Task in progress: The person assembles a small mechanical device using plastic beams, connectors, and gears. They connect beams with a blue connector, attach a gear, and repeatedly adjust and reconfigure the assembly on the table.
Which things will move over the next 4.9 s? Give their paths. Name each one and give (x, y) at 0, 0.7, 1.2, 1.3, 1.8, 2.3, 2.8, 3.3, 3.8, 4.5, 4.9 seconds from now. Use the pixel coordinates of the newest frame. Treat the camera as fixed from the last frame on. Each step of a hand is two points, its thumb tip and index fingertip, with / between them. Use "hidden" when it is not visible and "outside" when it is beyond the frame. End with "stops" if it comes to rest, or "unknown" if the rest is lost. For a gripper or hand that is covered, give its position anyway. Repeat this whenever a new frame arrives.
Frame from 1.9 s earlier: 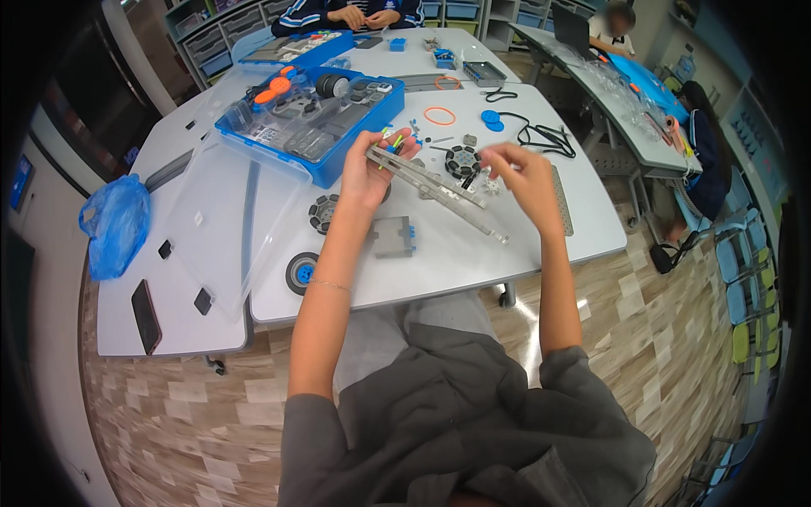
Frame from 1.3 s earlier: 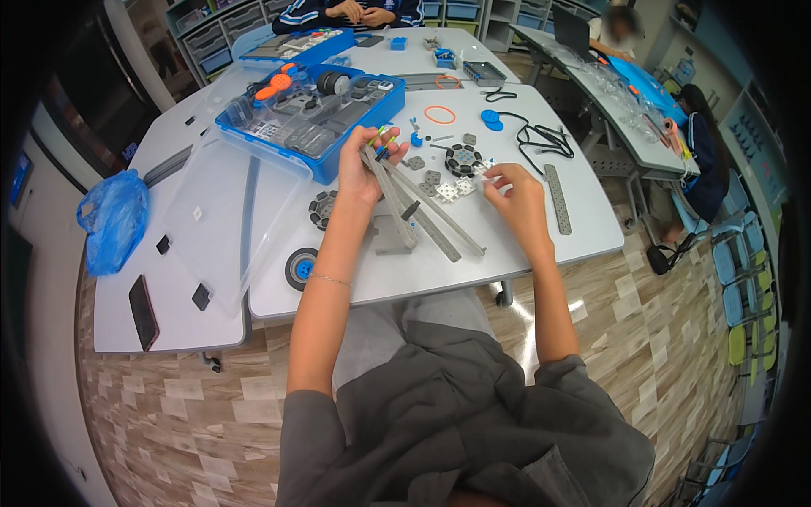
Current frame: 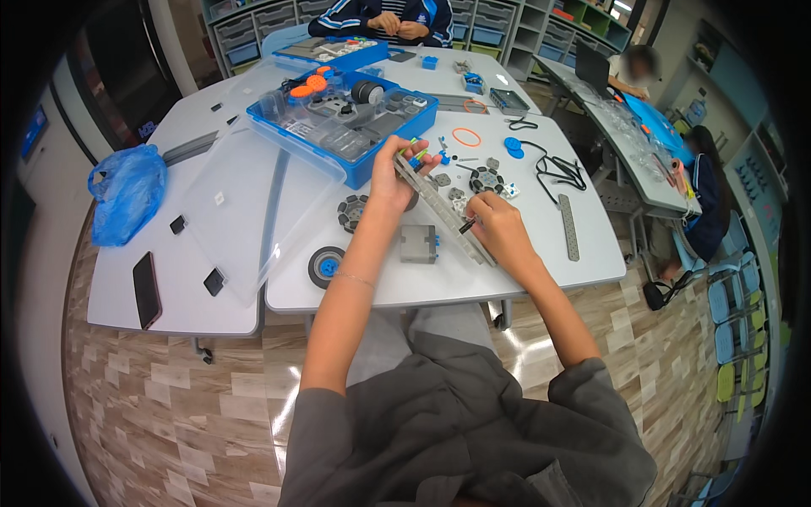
gray perforated beam assembly: (437, 205) (450, 200) (465, 207) (471, 211) (480, 226) (494, 240) (482, 230) (493, 247) (491, 240) (476, 228) (491, 240)
gray wheel with blue hub: (328, 266) (328, 266) (328, 266) (328, 266) (328, 266) (325, 274) (342, 198) (350, 216) (357, 233) (364, 183) (353, 232)
black and gray omni wheel: (354, 213) (354, 213) (354, 213) (354, 213) (355, 219) (326, 212) (326, 212) (329, 220) (336, 227) (353, 232) (347, 240)
small white connector plates: (461, 203) (445, 112) (435, 70) (433, 90) stops
small black standoff pin: (466, 226) (512, 203) (527, 201) (534, 204) (532, 203) (532, 209) (532, 215) hidden hidden (528, 230) (527, 228)
left hand: (407, 137)/(407, 149) (406, 150)/(408, 162) (413, 154)/(417, 164) (421, 152)/(425, 162) (434, 158)/(434, 163) (435, 154)/(436, 160) (441, 167)/(439, 169) (431, 154)/(435, 165) (435, 162)/(438, 171) (423, 158)/(428, 159) (431, 162)/(434, 171)
right hand: (477, 223)/(476, 213) (445, 89)/(449, 84) (427, 73)/(427, 62) (407, 58)/(405, 44) (377, 215)/(356, 200) (345, 275)/(316, 259) (348, 216)/(354, 186) (351, 237)/(334, 199) (372, 246)/(350, 227) (373, 217)/(348, 184) (368, 254)/(345, 221)

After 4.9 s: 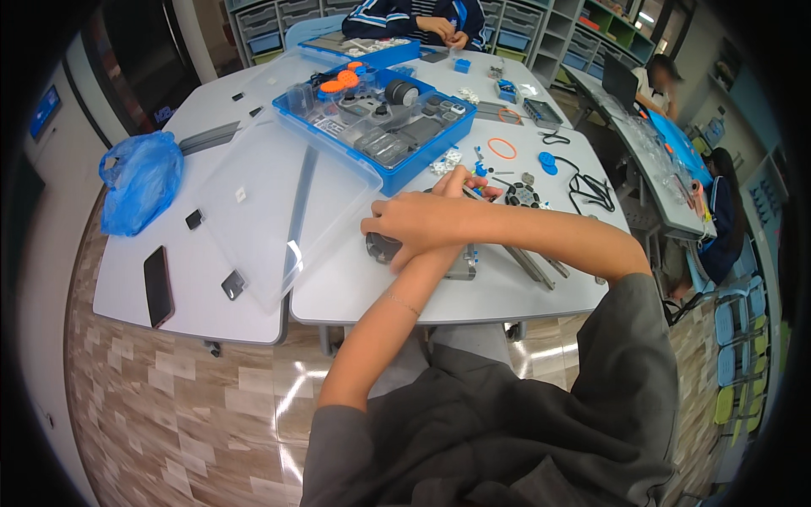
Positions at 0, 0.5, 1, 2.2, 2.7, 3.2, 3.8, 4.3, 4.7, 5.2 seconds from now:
gray perforated beam assembly: (525, 259) (504, 237) (503, 235) (495, 245) (496, 244) (501, 245) (502, 233) (505, 235) (470, 247) (465, 254)
gray wheel with blue hub: (385, 242) (485, 44) hidden (503, 114) stops
black and gray omni wheel: (379, 250) (469, 45) (486, 105) stops
black and gray omni wheel: (522, 196) (522, 196) (522, 196) (524, 197) (505, 114) (503, 115) (526, 132) stops
small black standoff pin: (560, 249) (558, 247) hidden (522, 283) (534, 278) (541, 276) (538, 275) (482, 288) (464, 279) (441, 267)
left hand: (470, 174)/(471, 183) (469, 170)/(468, 182) (469, 171)/(468, 182) (476, 170)/(473, 181) (476, 171)/(475, 183) (476, 169)/(475, 180) (472, 158)/(477, 167) (492, 164)/(496, 176) (502, 174)/(499, 188) (499, 181)/(496, 196)
right hand: (400, 265)/(378, 229) (467, 68)/(471, 44) (488, 117)/(500, 98) (524, 209)/(523, 182) (501, 115)/(515, 108) (503, 125)/(514, 116) (501, 183)/(494, 180) (499, 189)/(499, 178) (500, 197)/(496, 189) (495, 197)/(490, 194)

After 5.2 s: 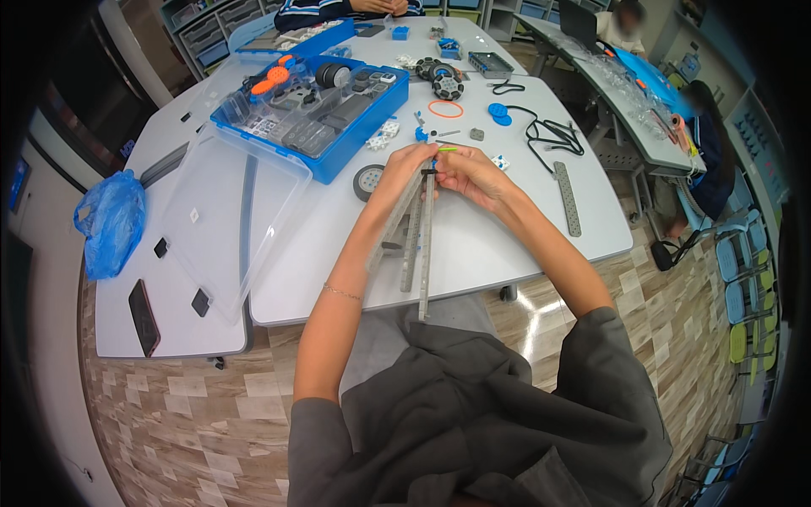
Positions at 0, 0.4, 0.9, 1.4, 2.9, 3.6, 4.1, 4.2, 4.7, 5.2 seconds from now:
gray perforated beam assembly: (416, 228) (411, 226) (412, 211) (450, 211) (422, 193) (419, 187) stops
small black standoff pin: (392, 246) (392, 246) (411, 249) (498, 226) hidden hidden hidden hidden hidden hidden
left hand: (436, 144)/(439, 160) (433, 140)/(436, 155) (415, 126)/(432, 148) (417, 126)/(430, 142) (424, 122)/(420, 116) (423, 122)/(417, 119) (423, 123)/(420, 122) (423, 123)/(420, 122) (423, 126)/(421, 125) (417, 120)/(424, 119)
right hand: (437, 162)/(432, 159) (437, 159)/(429, 155) (438, 151)/(427, 149) (445, 137)/(455, 165) (454, 142)/(438, 148) (442, 140)/(426, 149) (441, 144)/(429, 157) (441, 144)/(427, 154) (440, 144)/(425, 151) (441, 127)/(428, 150)

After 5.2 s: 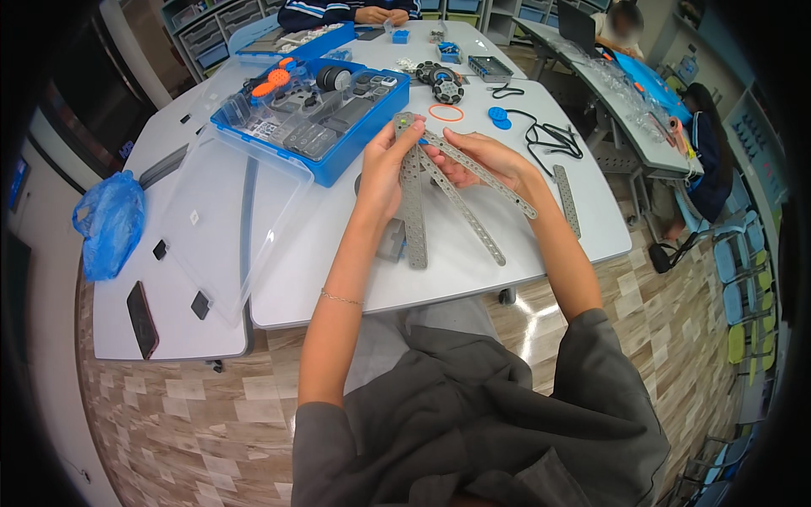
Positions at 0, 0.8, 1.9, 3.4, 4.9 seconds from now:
long narrow gray beam: (479, 171) (475, 167) (430, 139) (460, 120) (440, 131)
left hand: (419, 123)/(425, 123) (405, 115)/(414, 116) (369, 114)/(372, 114) (374, 118)/(388, 125) (365, 123)/(376, 128)
right hand: (442, 131)/(429, 153) (473, 116)/(476, 126) (486, 160)/(468, 165) (518, 118)/(504, 134) (443, 130)/(438, 125)

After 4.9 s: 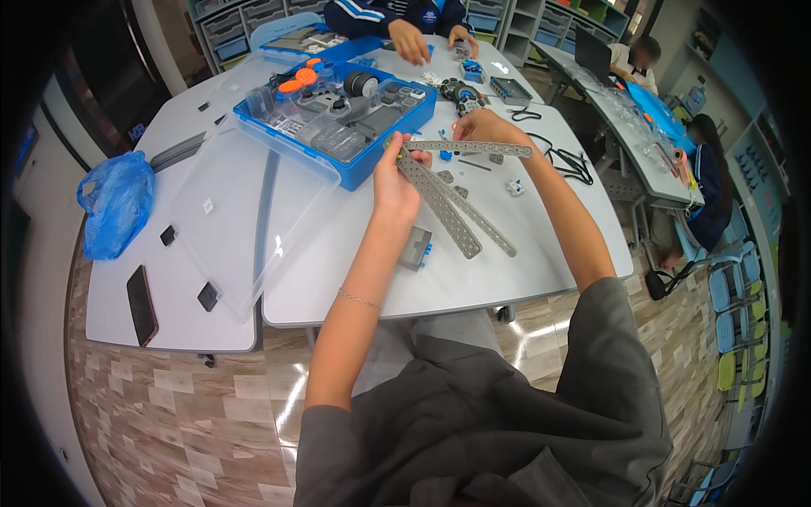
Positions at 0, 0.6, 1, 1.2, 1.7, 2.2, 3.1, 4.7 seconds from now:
gray perforated beam assembly: (438, 203) (438, 204) (434, 203) (436, 206) (459, 203) (468, 194) (459, 199) (435, 183)
gray motor block with blue pins: (416, 248) (416, 248) (416, 248) (416, 248) (416, 248) (416, 248) (416, 248) (499, 138)
long narrow gray beam: (465, 147) (464, 153) (472, 165) (466, 161) (481, 168) (475, 167) (519, 149) (498, 115)
left hand: (394, 132)/(404, 138) (395, 134)/(404, 141) (403, 129)/(408, 135) (433, 138)/(428, 129) (456, 138)/(448, 122) (442, 132)/(447, 118) (416, 130)/(436, 132) (376, 125)/(399, 129)
right hand: (463, 146)/(459, 141) (514, 123)/(499, 120) (503, 143)/(485, 154) (483, 177)/(476, 179) (484, 176)/(486, 172) (472, 175)/(477, 160) (517, 150)/(507, 146) (507, 130)/(503, 136)

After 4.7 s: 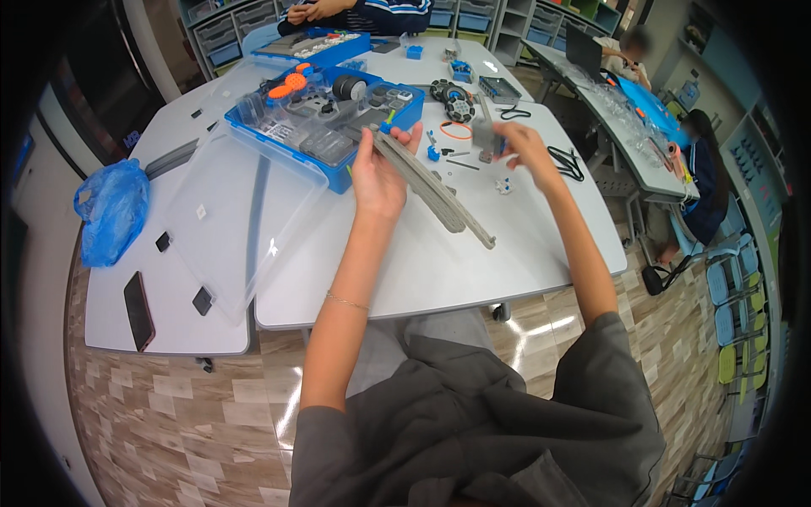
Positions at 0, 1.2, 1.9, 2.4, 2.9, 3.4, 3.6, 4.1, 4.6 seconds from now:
gray perforated beam assembly: (422, 184) (408, 210) (430, 210) (447, 208) (429, 205) (410, 208) stops
gray motor block with blue pins: (487, 137) (498, 117) stops
lime green shaft: hidden (432, 137) (469, 157) hidden hidden hidden hidden (498, 359) (501, 380)
left hand: (362, 128)/(385, 131) (390, 120)/(441, 119) (410, 125)/(435, 128) (424, 133)/(438, 139) (397, 133)/(413, 138) (389, 128)/(406, 135) (389, 129)/(405, 136) (385, 132)/(397, 141) (379, 135)/(391, 146)
right hand: (495, 129)/(491, 134) (358, 183)/(358, 170) (464, 131)/(450, 142) (460, 139)/(454, 152) (564, 293)/(549, 290) (472, 306)/(463, 311) (490, 306)/(481, 310) (502, 336)/(489, 332) (492, 380)/(489, 362)

